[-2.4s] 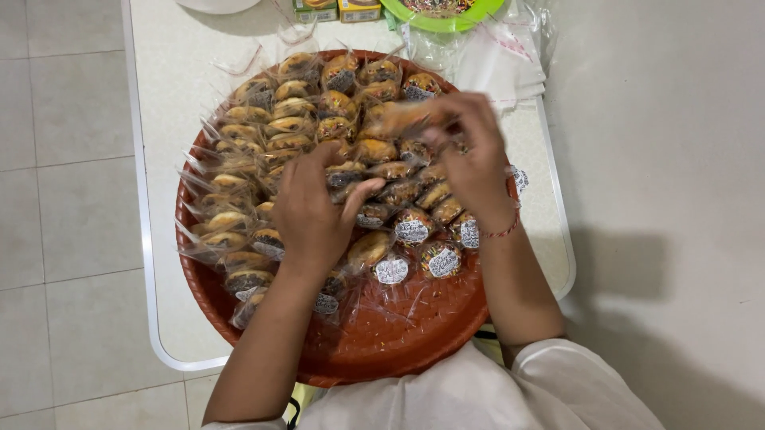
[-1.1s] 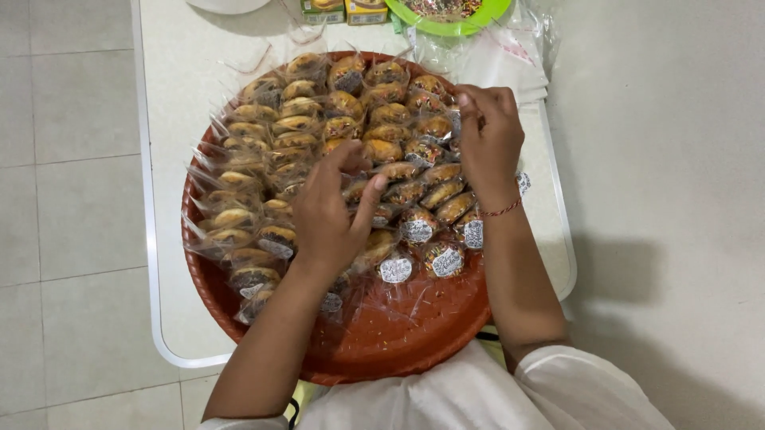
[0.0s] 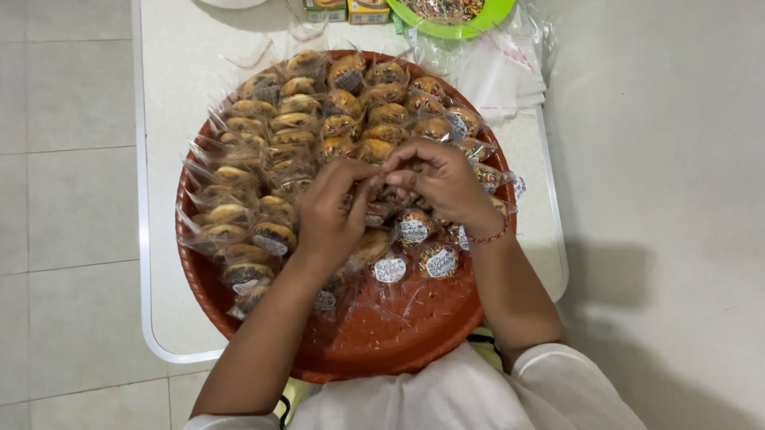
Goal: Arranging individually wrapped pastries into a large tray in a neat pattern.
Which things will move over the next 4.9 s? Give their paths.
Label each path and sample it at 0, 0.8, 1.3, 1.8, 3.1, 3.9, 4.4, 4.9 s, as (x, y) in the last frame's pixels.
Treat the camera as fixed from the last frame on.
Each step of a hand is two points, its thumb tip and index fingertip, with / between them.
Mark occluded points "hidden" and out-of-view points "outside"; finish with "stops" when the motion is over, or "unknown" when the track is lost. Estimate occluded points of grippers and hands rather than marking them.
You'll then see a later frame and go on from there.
small wrapped sprinkle pastry with white label: (390, 266) (390, 266) (390, 266) (390, 266) (390, 266) (381, 264) (378, 276) (383, 252)
left hand: (373, 176)/(380, 168) (349, 165)/(344, 137) (350, 163)/(348, 140) (351, 165)/(348, 143) (344, 162)/(344, 134) (352, 166)/(345, 140) stops
right hand: (387, 175)/(389, 168) (406, 291)/(405, 283) (386, 277)/(377, 253) (380, 226)/(378, 223) (373, 248)/(376, 245) (387, 273)/(386, 251) (385, 295)/(376, 253) (391, 271)/(394, 237)

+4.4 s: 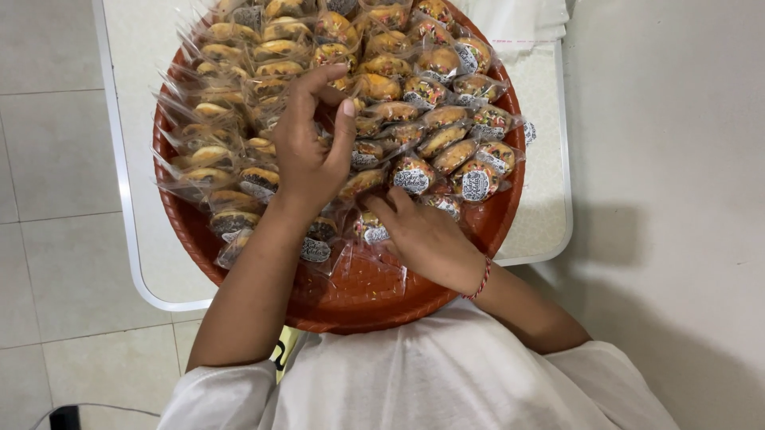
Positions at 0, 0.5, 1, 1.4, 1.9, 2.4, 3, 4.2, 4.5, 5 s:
wrapped pastry with colorful sprinkles: (433, 12) (433, 12) (433, 12) (433, 12) (433, 12) (433, 12) (433, 12) outside (402, 58) (369, 95)
small wrapped sprinkle pastry with white label: (373, 227) (378, 202) (372, 204) (379, 212) stops
left hand: (348, 102)/(339, 72) (350, 101)/(342, 71) (350, 101)/(344, 72) (353, 103)/(347, 75) (410, 227)/(415, 176) (347, 238)/(368, 232) (386, 176)/(375, 175) (358, 77)/(360, 73) (339, 65)/(339, 46) (326, 66)/(339, 44)
right hand: (380, 246)/(371, 203) (387, 222)/(391, 186) (389, 219)/(377, 217) (410, 270)/(373, 265) (401, 243)/(396, 247) (421, 189)/(421, 179) (467, 125)/(452, 117) outside (434, 23)/(429, 30) (394, 62)/(388, 65)

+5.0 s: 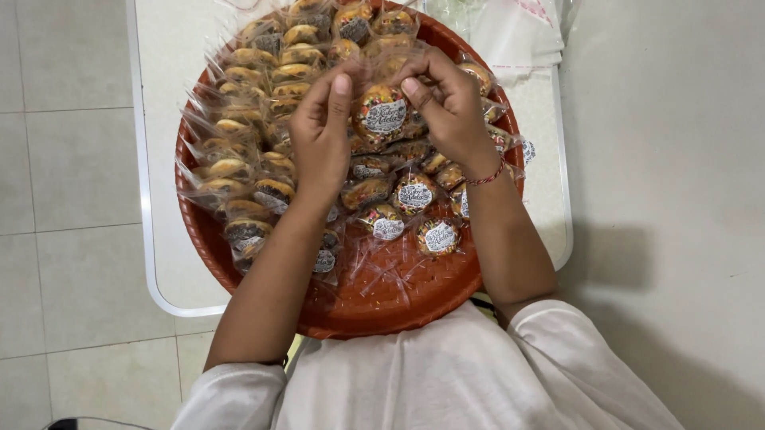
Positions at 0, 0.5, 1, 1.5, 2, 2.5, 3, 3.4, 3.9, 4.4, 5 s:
wrapped pastry with colorful sprinkles: (381, 111) (380, 114) (378, 115) (405, 136) (399, 142) (409, 141) (340, 101) (342, 104) (345, 108) (370, 126) (396, 108)
left hand: (343, 84)/(354, 65) (356, 85)/(352, 77) (350, 81)/(348, 76) (399, 115)/(396, 113) (398, 110)/(385, 106) (396, 111)/(397, 115) (289, 79)/(289, 73) (292, 80)/(294, 77) (295, 81)/(297, 81) (338, 90)/(339, 89) (368, 95)/(356, 95)
right hand: (405, 81)/(399, 84) (400, 82)/(397, 86) (406, 88)/(404, 93) (400, 89)/(408, 99) (396, 112)/(398, 105) (404, 99)/(403, 104) (399, 134)/(396, 139) (375, 211)/(375, 206) (416, 119)/(391, 134) (380, 117)/(385, 101) (416, 79)/(418, 80)

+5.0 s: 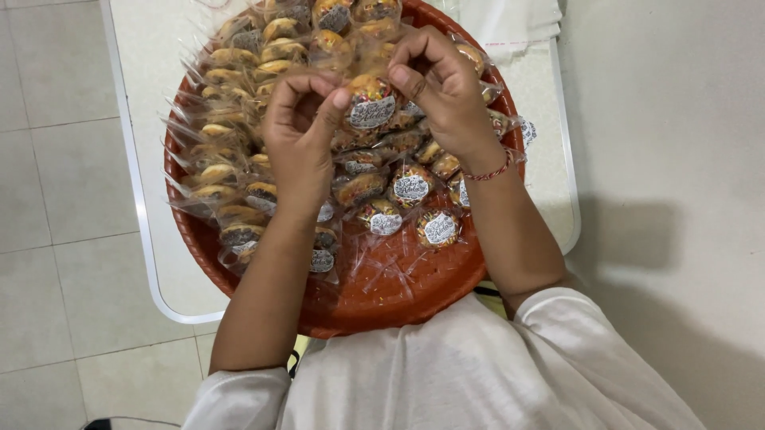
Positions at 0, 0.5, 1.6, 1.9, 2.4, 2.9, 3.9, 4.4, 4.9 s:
wrapped pastry with colorful sprinkles: (369, 104) (362, 111) (362, 100) (357, 94) (357, 74) (364, 95) (459, 13) (427, 18) (420, 19)
left hand: (344, 91)/(331, 92) (324, 83)/(316, 103) (348, 103)/(345, 70) (341, 96)/(331, 60) (340, 92)/(326, 51) (352, 101)/(338, 86) (349, 94)/(335, 70) (328, 90)/(314, 65) (336, 94)/(325, 67)
right hand: (391, 70)/(395, 71) (382, 68)/(392, 75) (377, 89)/(377, 59) (366, 97)/(374, 41) (362, 94)/(379, 33) (362, 100)/(378, 79) (453, 11)/outside (458, 13)/(452, 11) (454, 1)/(449, 16)

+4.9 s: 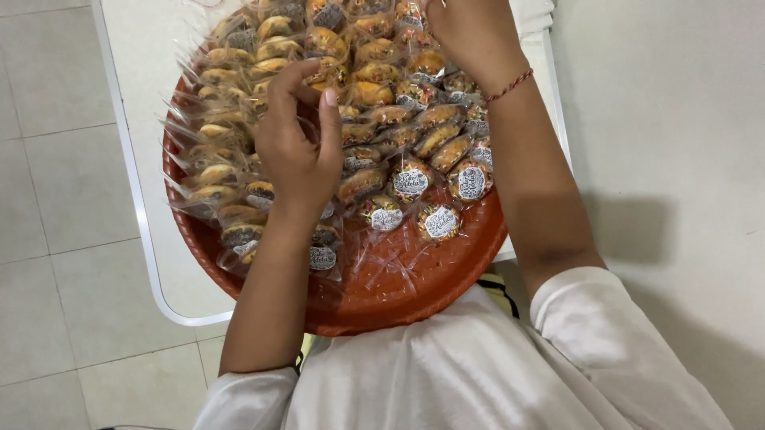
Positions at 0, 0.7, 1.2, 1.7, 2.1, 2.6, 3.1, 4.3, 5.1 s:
wrapped golden-orange pastry: (371, 93) (371, 93) (365, 85) (373, 111) (370, 114) (330, 118) (360, 137) (301, 114) (302, 104)
left hand: (327, 94)/(316, 67) (326, 94)/(312, 68) (321, 92)/(291, 60) (342, 96)/(337, 81) (356, 104)/(346, 87) (296, 95)/(297, 91) (348, 107)/(346, 109) (260, 84)/(258, 93) (255, 86)/(252, 90)
right hand: outside/(438, 13) (382, 111)/(390, 99) (389, 81)/(388, 77) (395, 85)/(396, 88) (389, 94)/(390, 95) (392, 104)/(382, 103) (363, 92)/(359, 98) outside (359, 147)/(362, 143)

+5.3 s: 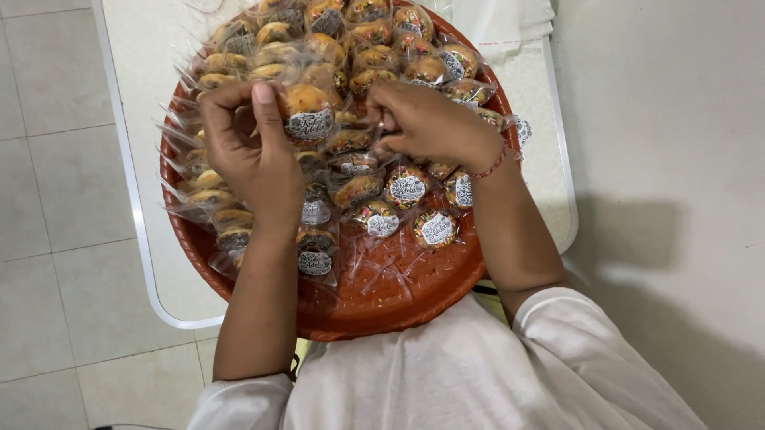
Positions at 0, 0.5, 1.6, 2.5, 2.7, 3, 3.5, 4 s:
wrapped golden-orange pastry: (307, 111) (318, 114) (356, 114) (350, 109) stops
left hand: (261, 89)/(260, 94) (278, 92)/(278, 98) (326, 99)/(318, 102) (317, 99)/(313, 103) (324, 99)/(317, 100) (348, 109)/(324, 85) (341, 106)/(322, 102) (328, 99)/(319, 105)
right hand: (380, 150)/(379, 129) (394, 140)/(385, 141) (382, 86)/(368, 91) (364, 102)/(363, 49) (360, 98)/(347, 72) (369, 93)/(356, 69) (365, 99)/(349, 78) (360, 91)/(350, 84)

